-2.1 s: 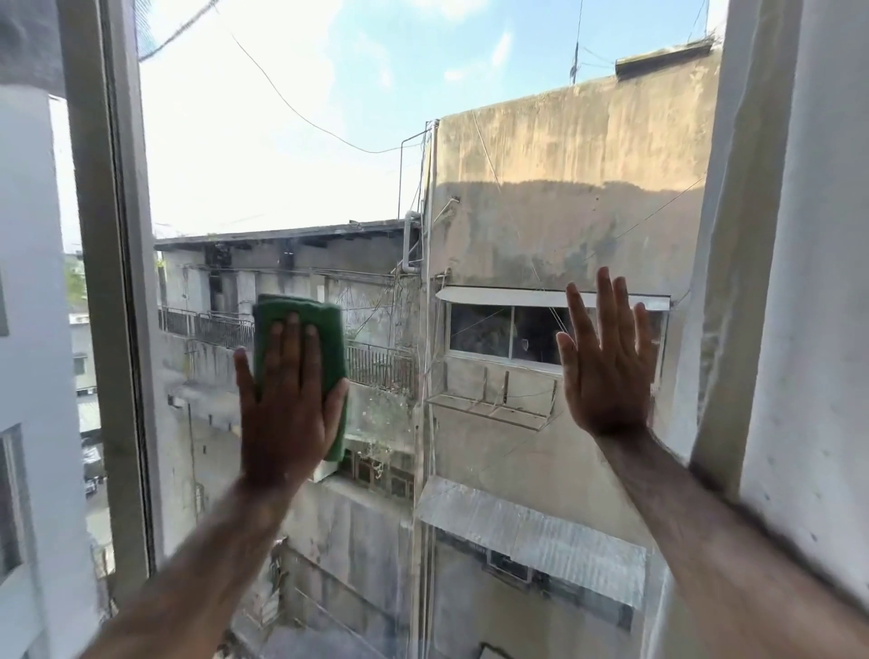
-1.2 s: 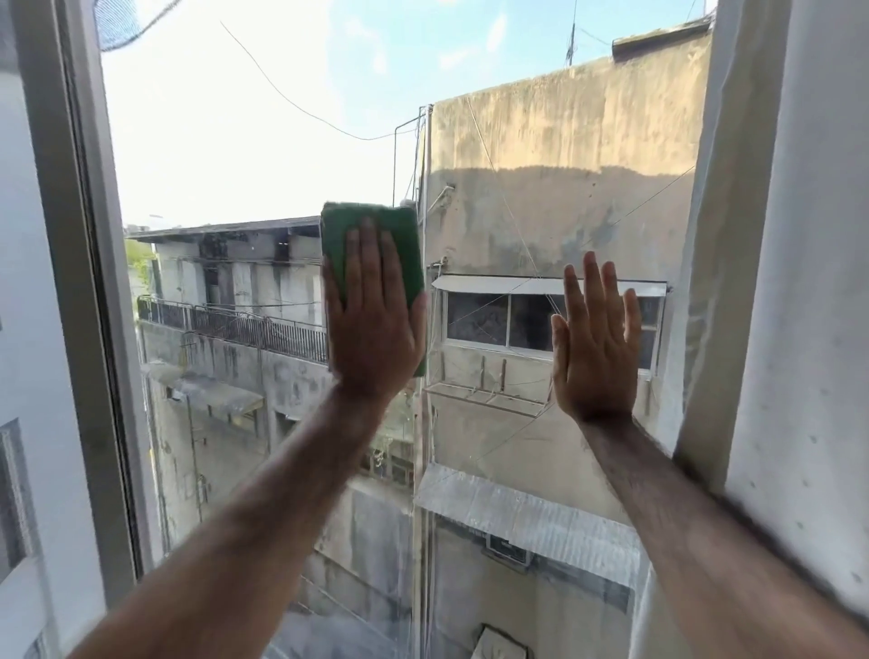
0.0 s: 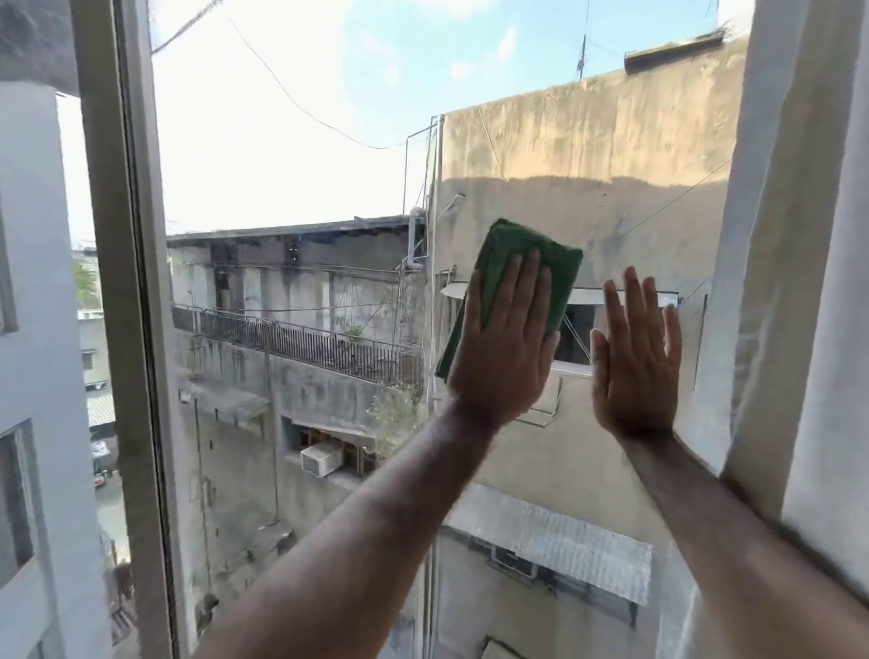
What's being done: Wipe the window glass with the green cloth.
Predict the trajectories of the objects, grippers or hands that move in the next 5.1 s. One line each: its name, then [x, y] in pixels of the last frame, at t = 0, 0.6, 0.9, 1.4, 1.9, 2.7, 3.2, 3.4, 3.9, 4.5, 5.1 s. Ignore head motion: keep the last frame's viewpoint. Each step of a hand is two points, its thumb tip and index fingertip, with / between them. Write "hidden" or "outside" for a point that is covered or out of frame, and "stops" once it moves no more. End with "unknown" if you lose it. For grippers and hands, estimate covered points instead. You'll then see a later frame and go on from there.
folded green cloth: [511, 299] [258, 251] [491, 229] [319, 369] [513, 218] [364, 176] [375, 414] [267, 331] [419, 284] [418, 347] [418, 362]
left hand: [555, 329]/[536, 271] [293, 236]/[235, 211] [537, 234]/[502, 185] [353, 387]/[323, 336] [560, 235]/[538, 176] [401, 170]/[358, 131] [406, 442]/[392, 386] [309, 329]/[264, 287] [458, 298]/[426, 248] [397, 285]/[403, 226] [389, 309]/[395, 279]
right hand: [607, 329]/[620, 280] [604, 328]/[620, 279] [606, 328]/[621, 279] [606, 328]/[621, 280] [607, 330]/[622, 280] [606, 330]/[622, 281] [606, 329]/[622, 280] [607, 330]/[621, 281] [605, 329]/[621, 280] [604, 331]/[622, 281] [562, 337]/[599, 289]

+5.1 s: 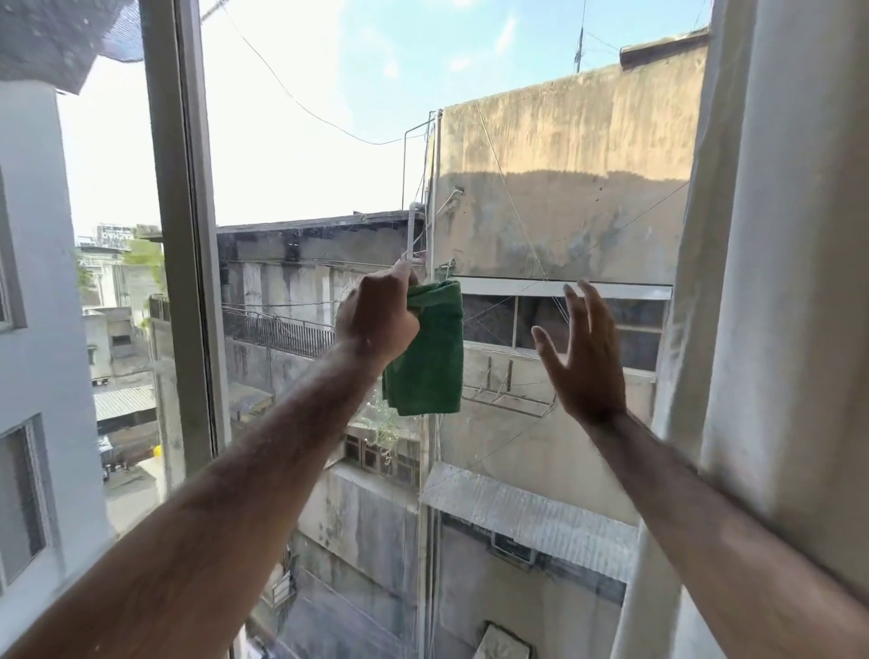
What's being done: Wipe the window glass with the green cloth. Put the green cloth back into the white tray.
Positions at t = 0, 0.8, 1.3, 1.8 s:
folded green cloth: [426, 348] [397, 544] outside outside
left hand: [403, 306]/[407, 282] [346, 532]/[340, 536] outside outside
right hand: [540, 327]/[570, 288] [442, 542]/[441, 538] outside outside

